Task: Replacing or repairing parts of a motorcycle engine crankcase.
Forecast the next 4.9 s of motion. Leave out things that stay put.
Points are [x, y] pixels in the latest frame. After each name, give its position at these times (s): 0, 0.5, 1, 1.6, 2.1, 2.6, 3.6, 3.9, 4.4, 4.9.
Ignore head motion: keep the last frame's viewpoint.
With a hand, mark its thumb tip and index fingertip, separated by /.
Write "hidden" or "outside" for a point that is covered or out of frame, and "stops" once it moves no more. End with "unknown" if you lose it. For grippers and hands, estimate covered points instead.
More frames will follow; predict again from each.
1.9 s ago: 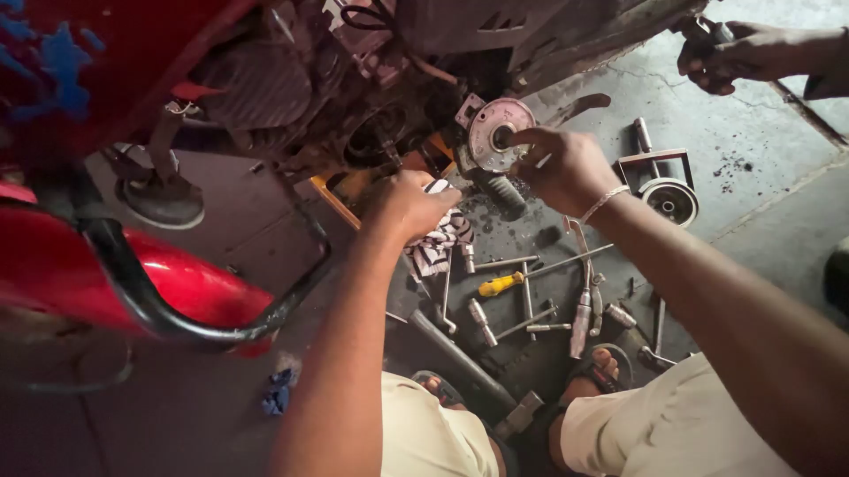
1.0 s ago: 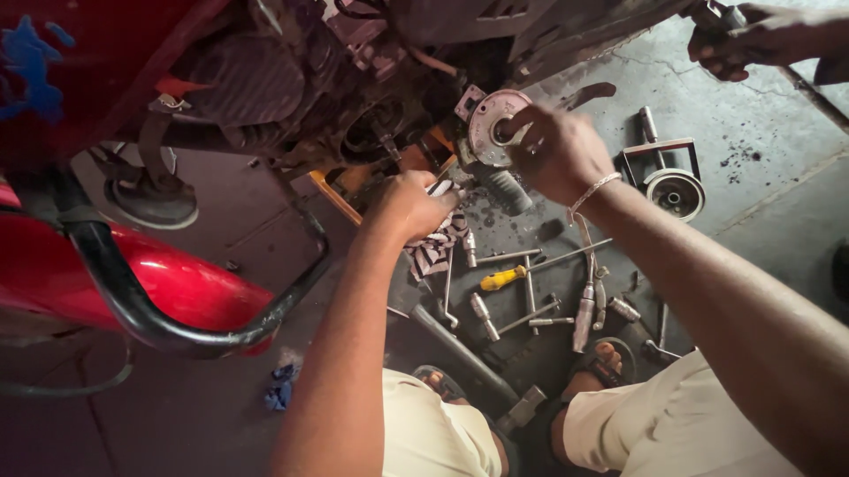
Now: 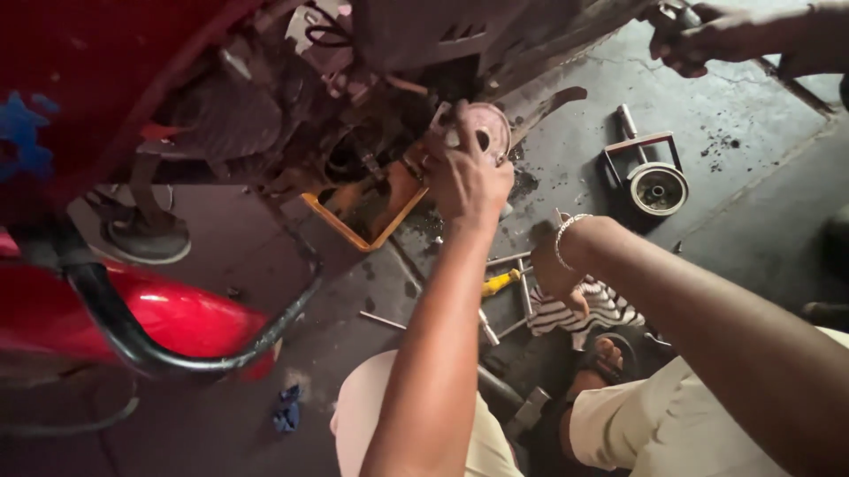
round metal stator plate: [478, 135] [358, 190] [368, 201] [379, 194] [370, 184] [371, 174] [381, 181] [386, 175] [387, 165] [393, 153]
left hand: [500, 163]/[457, 98] [334, 225]/[349, 174] [349, 226]/[365, 158] [358, 228]/[376, 197] [353, 214]/[379, 174] [355, 198]/[380, 127] [379, 210]/[380, 157] [381, 217]/[377, 205] [359, 193]/[379, 125] [371, 191]/[404, 136]
right hand: [586, 293]/[549, 272] [529, 249]/[487, 215] [474, 245]/[408, 182] [446, 268]/[409, 197] [453, 218]/[410, 189] [450, 235]/[408, 182] [427, 270]/[409, 220] [444, 262]/[415, 192] [517, 184]/[451, 151] [512, 179]/[460, 148]

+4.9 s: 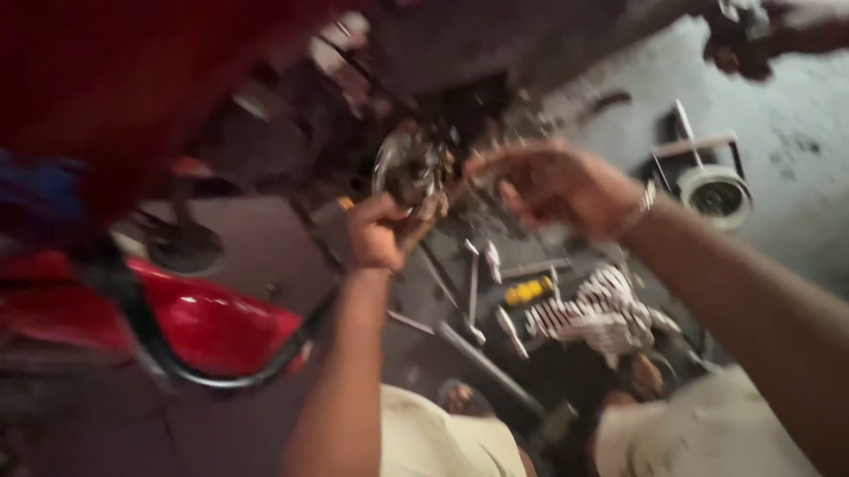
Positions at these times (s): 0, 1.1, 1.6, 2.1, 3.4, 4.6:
round metal stator plate: [409, 168] [488, 185] [479, 181] [479, 181] [490, 159] [493, 156]
black and white striped rag: [590, 313] [588, 330] [444, 278] [435, 247] [470, 235] [473, 233]
small black oil seal ring: hidden [469, 193] [454, 186] stops
left hand: [384, 205]/[422, 151] [496, 223]/[455, 144] [479, 252]/[438, 138] [454, 219]/[432, 142] [467, 143]/[467, 147] [486, 135]/[465, 144]
right hand: [521, 200]/[473, 166] [586, 340]/[597, 339] [480, 267]/[464, 258] [514, 275]/[522, 278] [543, 369]/[548, 324] [547, 362]/[526, 312]

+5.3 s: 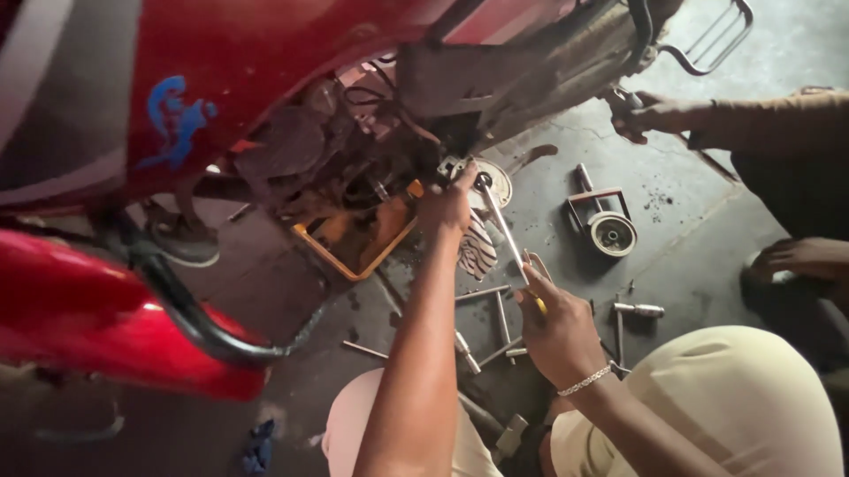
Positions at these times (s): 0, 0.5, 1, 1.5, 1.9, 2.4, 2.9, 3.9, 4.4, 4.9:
black and white striped rag: [475, 248] [457, 253] [482, 285] [447, 246] [382, 296] [426, 267] [429, 264] stops
yellow-handled screwdriver: [520, 265] [524, 263] [528, 266] [510, 287] [486, 306] [474, 274] [480, 275] [469, 260] [461, 275] [459, 285]
small black oil seal ring: [483, 182] [499, 205] hidden hidden hidden hidden hidden hidden hidden hidden
left hand: [470, 168]/[443, 175] [442, 168]/[431, 185] [537, 245]/[529, 165] [456, 189]/[460, 180] [376, 243]/[371, 240] [413, 206]/[399, 212] [415, 207]/[406, 215] [411, 201]/[410, 211] [406, 203]/[396, 211] [407, 203]/[398, 212]
right hand: [521, 301]/[523, 267] [525, 296]/[532, 268] [535, 297]/[537, 273] [523, 317]/[523, 303] [496, 336]/[494, 317] [476, 288]/[479, 272] [481, 287]/[479, 269] [468, 275]/[467, 257] [459, 289]/[460, 272] [457, 296]/[457, 276]

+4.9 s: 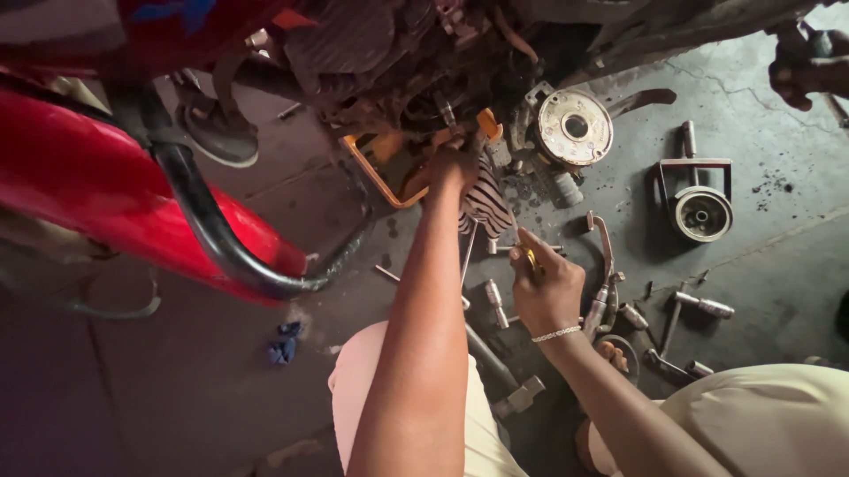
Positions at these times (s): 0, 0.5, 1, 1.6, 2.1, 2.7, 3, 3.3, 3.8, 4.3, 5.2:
black and white striped rag: [486, 199] [478, 199] [477, 204] [490, 197] [494, 212] [477, 223] [468, 221] [489, 220] [512, 223] [522, 225] [523, 226]
yellow-handled screwdriver: [521, 240] [502, 240] [499, 232] [553, 225] [515, 238] [476, 242] [477, 236] [512, 241] [532, 212] [529, 223] [533, 220]
left hand: [479, 128]/[465, 137] [478, 126]/[467, 134] [479, 130]/[474, 141] [483, 144]/[478, 143] [484, 134]/[479, 151] [477, 134]/[474, 146] [487, 153]/[483, 149] [492, 145]/[486, 155] [506, 134]/[501, 164] [507, 152]/[508, 177] [510, 175]/[510, 181]
right hand: [517, 252]/[522, 230] [497, 267]/[500, 237] [498, 248]/[504, 220] [551, 228]/[544, 214] [517, 246]/[515, 233] [479, 245]/[481, 228] [477, 249]/[476, 234] [509, 254]/[511, 236] [534, 238]/[535, 208] [531, 242]/[527, 204] [533, 235]/[530, 206]

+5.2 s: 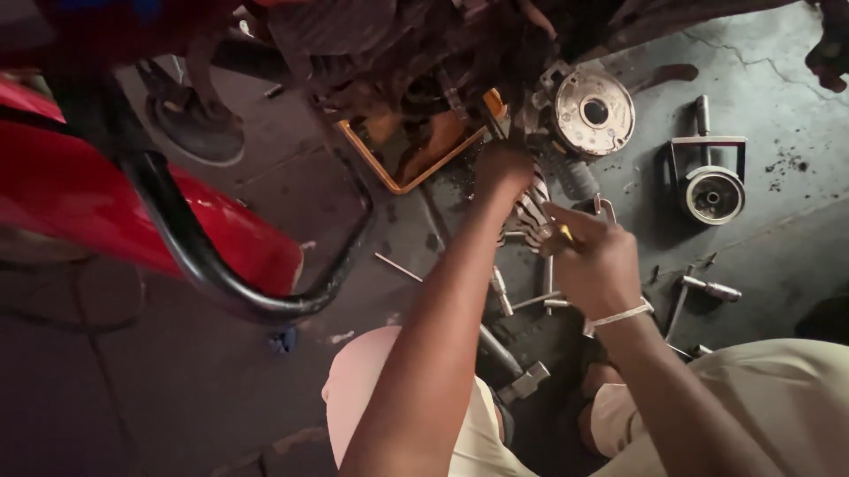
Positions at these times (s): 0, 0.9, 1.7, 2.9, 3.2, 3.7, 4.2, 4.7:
black and white striped rag: [532, 212] [529, 214] [526, 221] [538, 208] [548, 212] [508, 217] [386, 227] [565, 206]
yellow-handled screwdriver: [552, 220] [560, 224] [554, 226] [578, 239] [583, 230] [495, 242] [462, 179] [572, 242]
left hand: [520, 157]/[520, 163] [524, 160]/[519, 157] [527, 162]/[520, 169] [536, 139]/[530, 133] [537, 153]/[528, 148] [494, 132]/[488, 150] [473, 184]/[450, 200] [532, 190]/[532, 176]
right hand: [552, 237]/[549, 204] [564, 244]/[560, 208] [557, 242]/[556, 209] [584, 242]/[572, 223] [579, 243]/[575, 221] [476, 268]/[493, 228] [416, 273]/[438, 250] [575, 244]/[560, 235]

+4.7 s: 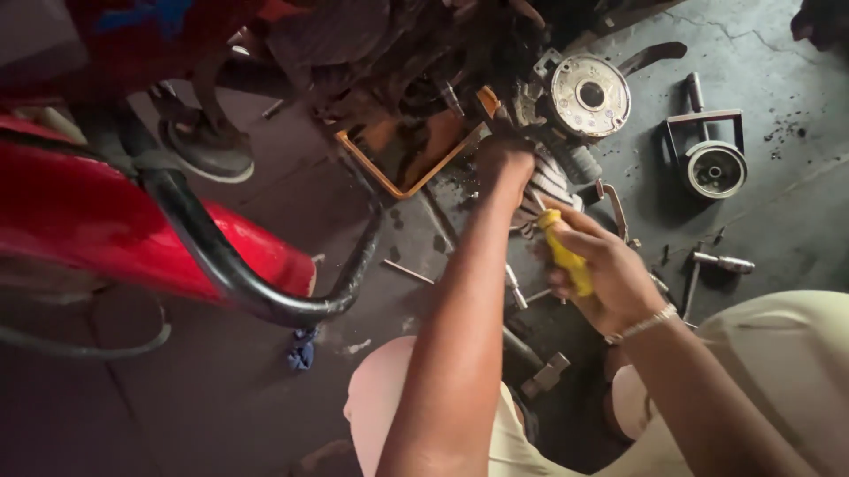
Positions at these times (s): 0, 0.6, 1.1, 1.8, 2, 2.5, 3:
black and white striped rag: [547, 186] [484, 206] [375, 212] [524, 172] [496, 197] [513, 172] [519, 176]
yellow-handled screwdriver: [550, 223] [469, 238] [443, 134] [486, 220] [502, 201] [523, 219] [531, 216]
left hand: [512, 171]/[512, 157] [474, 146]/[462, 126] [446, 145]/[419, 153] [480, 126]/[487, 125] [459, 133]/[438, 108] [443, 133]/[482, 130] [464, 136]/[463, 134]
right hand: [552, 225]/[539, 216] [458, 270]/[471, 242] [397, 281]/[424, 252] [486, 246]/[490, 214] [502, 230]/[500, 210] [527, 229]/[524, 210] [530, 226]/[527, 215]

